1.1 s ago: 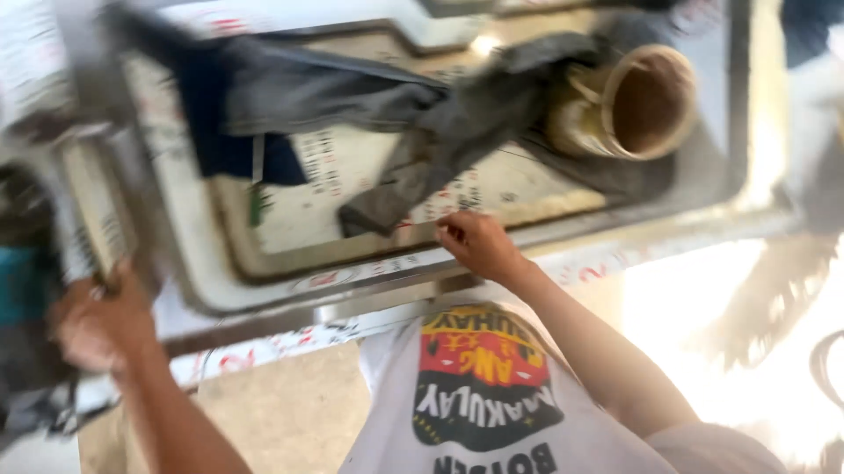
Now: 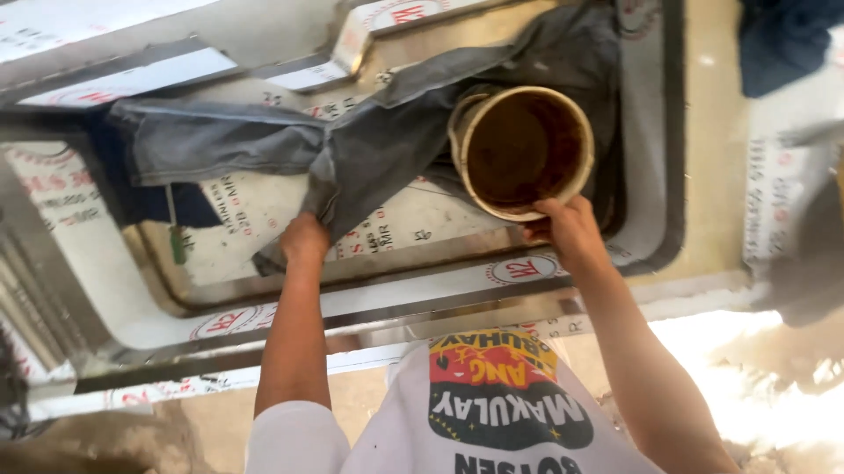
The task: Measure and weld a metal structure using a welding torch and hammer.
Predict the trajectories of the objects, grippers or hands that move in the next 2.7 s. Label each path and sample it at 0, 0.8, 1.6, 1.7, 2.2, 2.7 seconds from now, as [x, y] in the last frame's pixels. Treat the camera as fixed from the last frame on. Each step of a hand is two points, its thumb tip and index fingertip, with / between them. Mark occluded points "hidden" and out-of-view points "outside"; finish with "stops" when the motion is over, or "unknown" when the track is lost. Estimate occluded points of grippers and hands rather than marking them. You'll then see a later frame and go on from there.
stained plastic bucket: [522, 151] [532, 160] [572, 94] [564, 97] stops
gray work pants: [382, 138] [354, 120] [387, 181] [389, 183] [364, 197] [378, 231]
left hand: [317, 226]/[312, 226] [317, 183]/[302, 156] [243, 213]/[237, 217] [249, 248]/[245, 255] [219, 227]/[241, 232] [220, 300]/[221, 302]
right hand: [542, 204]/[530, 203] [551, 202]/[542, 194] [596, 125]/[568, 131] [599, 116]/[565, 128] [535, 255]/[548, 239] [576, 247]/[577, 249]

